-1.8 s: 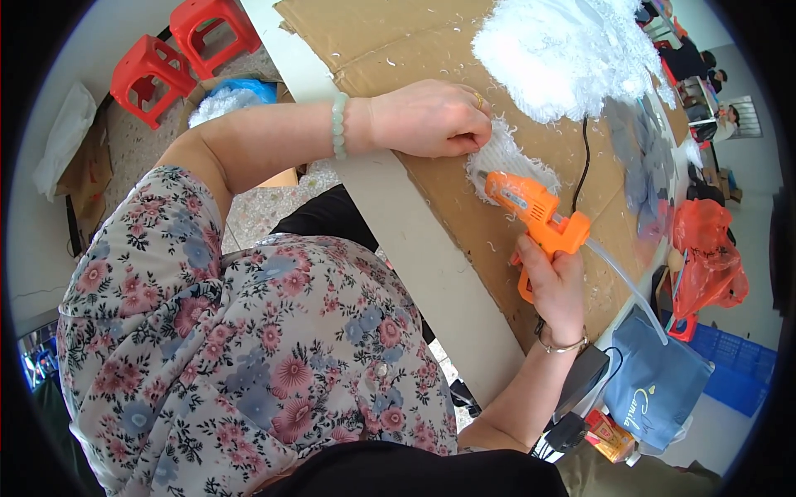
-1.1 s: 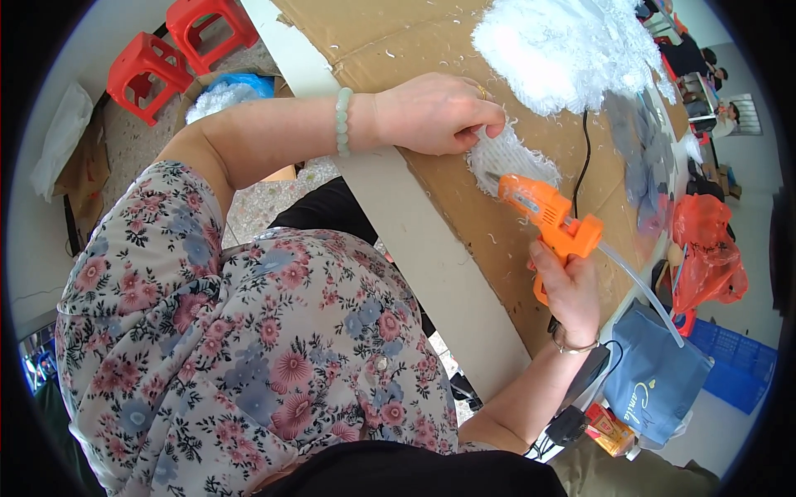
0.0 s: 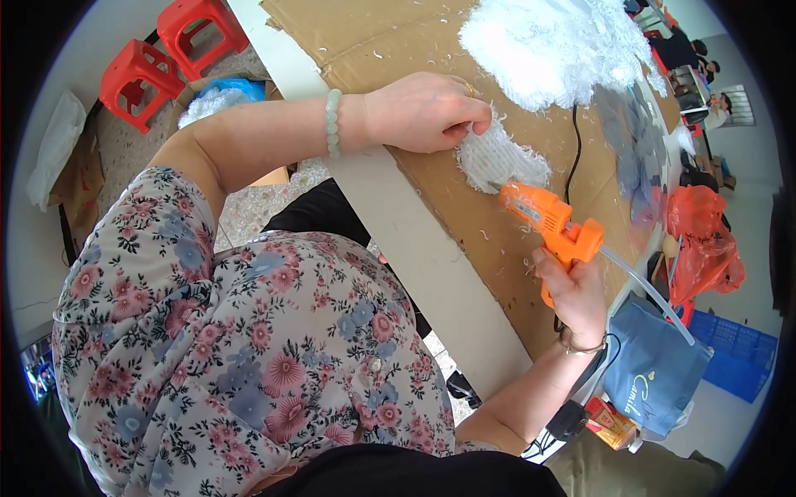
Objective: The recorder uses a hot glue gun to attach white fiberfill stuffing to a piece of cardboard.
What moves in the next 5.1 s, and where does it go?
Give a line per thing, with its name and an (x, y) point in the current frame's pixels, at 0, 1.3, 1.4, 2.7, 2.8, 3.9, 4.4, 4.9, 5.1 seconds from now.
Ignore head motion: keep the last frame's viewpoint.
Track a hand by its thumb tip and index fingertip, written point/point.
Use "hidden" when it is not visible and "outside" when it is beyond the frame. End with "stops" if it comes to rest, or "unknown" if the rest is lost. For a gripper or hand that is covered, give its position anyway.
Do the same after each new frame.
orange hot glue gun: (556, 225) (554, 222) (553, 222) (597, 189) (597, 189) (575, 179) stops
white fluffy fabric wing: (500, 157) (496, 154) (495, 154) (536, 171) (536, 172) (500, 151) (501, 153) (494, 149) (490, 147)
left hand: (462, 125)/(472, 127) (458, 131)/(466, 138) (458, 131)/(466, 138) (491, 195)/(495, 184) (493, 194)/(495, 183) (474, 114)/(492, 110) (469, 152)/(473, 147) (438, 151)/(432, 135) (429, 196)/(442, 172)
right hand: (538, 254)/(542, 241) (537, 254)/(540, 243) (536, 255)/(539, 243) (583, 188)/(565, 177) (582, 187)/(565, 176) (553, 183)/(539, 180) stops

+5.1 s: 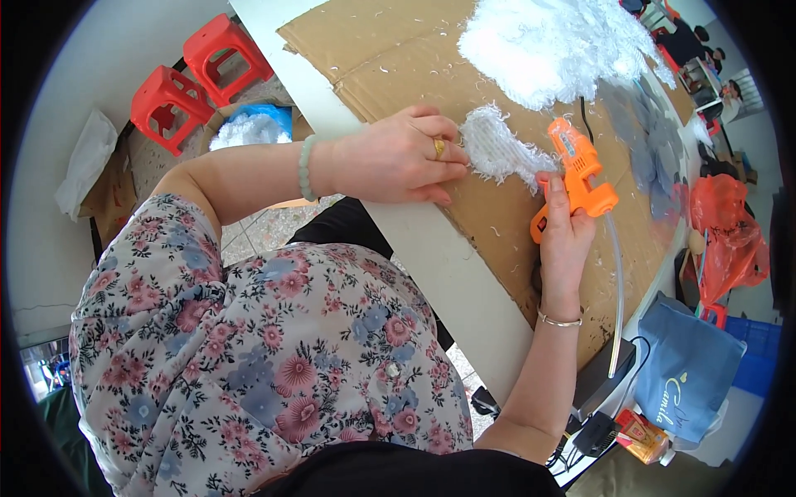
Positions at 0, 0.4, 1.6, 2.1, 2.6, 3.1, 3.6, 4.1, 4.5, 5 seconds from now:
orange hot glue gun: (578, 175) (577, 171) (586, 168) (580, 168) (579, 164) (577, 165) (579, 168) (581, 170) (610, 181) (633, 190)
white fluffy fabric wing: (501, 148) (501, 144) (527, 153) (514, 147) (498, 136) (493, 138) (498, 141) (501, 152) (517, 156) (538, 161)
left hand: (445, 196)/(457, 172) (471, 137)/(477, 129) (498, 174)/(507, 141) (486, 149)/(489, 119) (460, 92)/(461, 75) (454, 90)/(474, 95) (459, 112)/(461, 109) (499, 117)/(502, 119) (507, 115)/(519, 123) (525, 139)/(532, 145)
right hand: (560, 179)/(547, 174) (556, 173)/(543, 170) (568, 175)/(555, 171) (561, 172)/(549, 169) (560, 171)/(546, 166) (556, 172)/(543, 169) (558, 174)/(545, 171) (559, 178)/(546, 174) (593, 182)/(575, 170) (624, 184)/(607, 171)

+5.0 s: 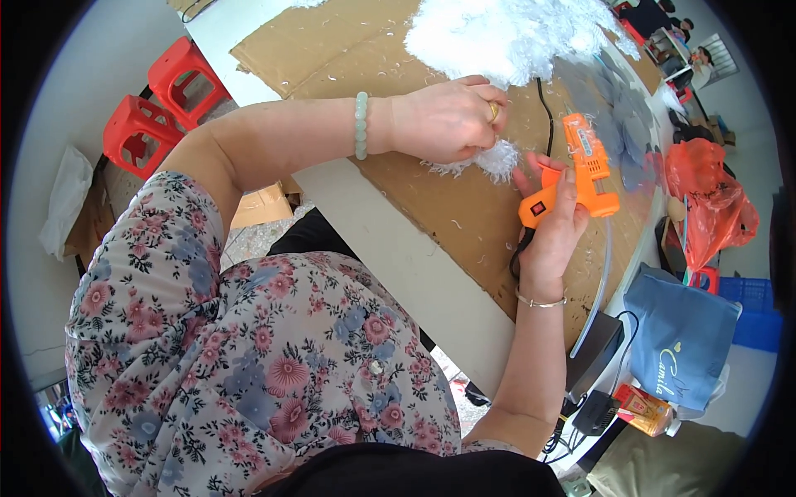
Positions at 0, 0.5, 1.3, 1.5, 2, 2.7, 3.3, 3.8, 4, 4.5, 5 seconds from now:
orange hot glue gun: (582, 174) (599, 189) (598, 184) (598, 181) (589, 178) (552, 176) (537, 183) (544, 137) (582, 132) (534, 115) (565, 151)
white fluffy fabric wing: (483, 158) (491, 164) (472, 149) (472, 149) (472, 149) (425, 146) (371, 146) outside outside outside outside
left hand: (470, 138)/(478, 143) (488, 145)/(503, 157) (506, 121)/(523, 135) (506, 121)/(520, 139) (489, 108)/(502, 120) (419, 127)/(417, 109) (369, 118)/(383, 115) outside outside outside outside
right hand: (572, 170)/(555, 158) (589, 181)/(577, 167) (591, 174)/(570, 167) (590, 171)/(569, 164) (577, 170)/(559, 163) (538, 167)/(531, 159) (521, 172)/(506, 165) (528, 127)/(503, 123) (571, 129)/(547, 125) (523, 110)/(505, 110) (555, 145)/(535, 139)

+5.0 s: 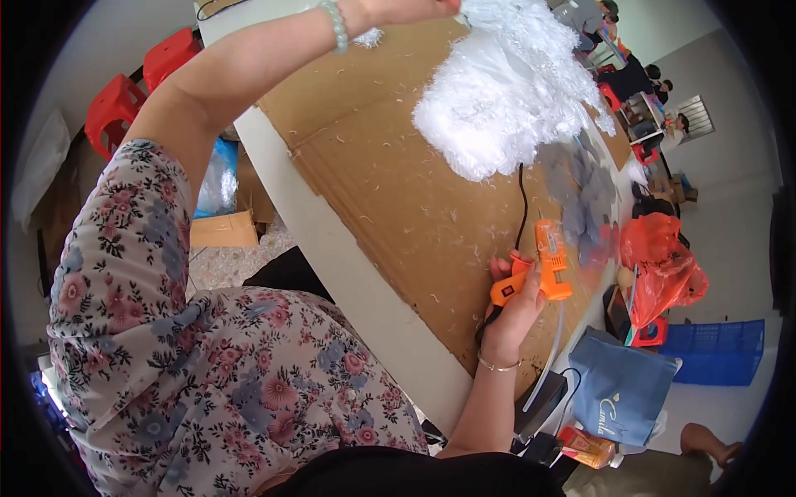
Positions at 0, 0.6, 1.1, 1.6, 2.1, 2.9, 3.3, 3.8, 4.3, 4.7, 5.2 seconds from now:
orange hot glue gun: (545, 267) (571, 305) (580, 285) (592, 304) (599, 308) (573, 290) (572, 292) (558, 286) (537, 281) stops
white fluffy fabric wing: hidden hidden (540, 63) (528, 118) (467, 232) (436, 215) (457, 236) (428, 194) (451, 238) (457, 239) (441, 212)
left hand: (444, 8)/(449, 10) (536, 68)/(542, 72) (550, 66)/(561, 62) (603, 164)/(600, 164) (462, 305)/(478, 301) (490, 232)/(495, 226) (475, 277)/(488, 271) (473, 289)/(480, 285) (460, 267)/(482, 266) (470, 274)/(487, 264) (447, 300)/(461, 298)
right hand: (539, 264)/(525, 255) (564, 304)/(548, 295) (574, 282)/(557, 276) (585, 298)/(573, 289) (595, 303)/(588, 291) (564, 294)/(555, 282) (566, 293)/(555, 283) (552, 292)/(540, 278) (531, 285)/(517, 274) unknown

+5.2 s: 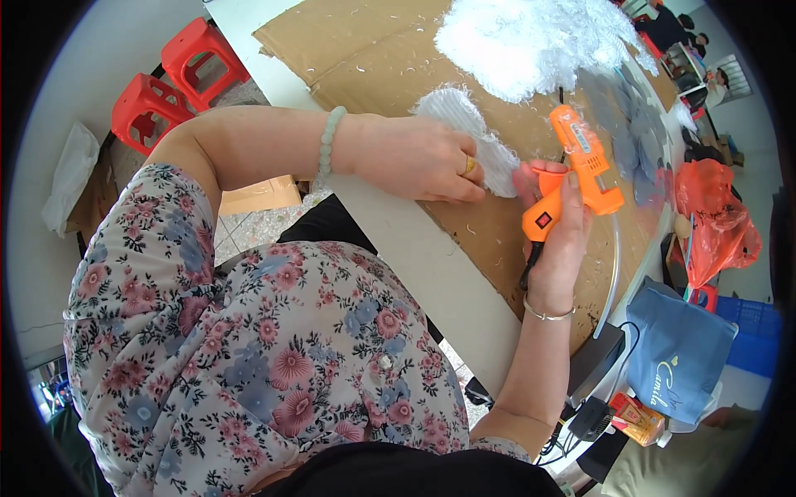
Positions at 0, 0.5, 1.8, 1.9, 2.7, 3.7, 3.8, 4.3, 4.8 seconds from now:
orange hot glue gun: (581, 165) (582, 167) (653, 224) (658, 226) (662, 207) (596, 195) (595, 195) (602, 191) (604, 189)
white fluffy fabric wing: (473, 134) (479, 160) (461, 144) stops
clear plastic wing cutout: hidden hidden hidden hidden (655, 136) (466, 54) (455, 61) (462, 87) (473, 129)
left hand: (453, 196)/(474, 193) (465, 140)/(484, 136) (645, 139)/(650, 136) (647, 144)/(651, 140) (644, 124)/(646, 123) (445, 44)/(457, 49) (435, 46)/(446, 49) (438, 68)/(488, 65) (471, 106)/(488, 119)
right hand: (578, 176)/(557, 163) (576, 174)/(554, 162) (655, 218)/(642, 207) (655, 218)/(640, 207) (660, 197)/(646, 190) (594, 187)/(579, 179) (593, 186)/(577, 178) (598, 183)/(584, 175) (599, 182)/(587, 173)

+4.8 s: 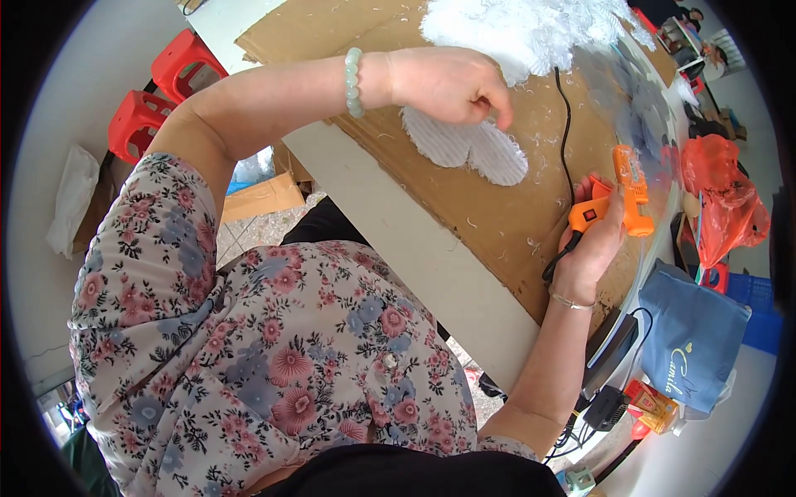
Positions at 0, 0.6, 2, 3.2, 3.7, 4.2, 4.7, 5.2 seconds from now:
orange hot glue gun: (626, 195) (641, 188) (539, 146) (546, 150) (561, 154) (593, 158) (557, 147) (546, 141)
clear plastic wing cutout: (483, 134) (477, 139) (426, 106) (451, 118) (452, 123) (466, 129) (453, 125) (444, 114)
left hand: (479, 108)/(499, 123) (475, 112)/(495, 123) (402, 77)/(439, 57) (446, 81)/(465, 72) (437, 88)/(449, 83) (447, 95)/(455, 90) (442, 91)/(449, 86) (432, 86)/(436, 68)
right hand: (621, 188)/(607, 177) (621, 182)/(607, 170) (528, 154)/(508, 145) (534, 157)/(513, 148) (550, 160)/(531, 149) (584, 165)/(566, 151) (544, 153)/(527, 143) (534, 149)/(514, 140)

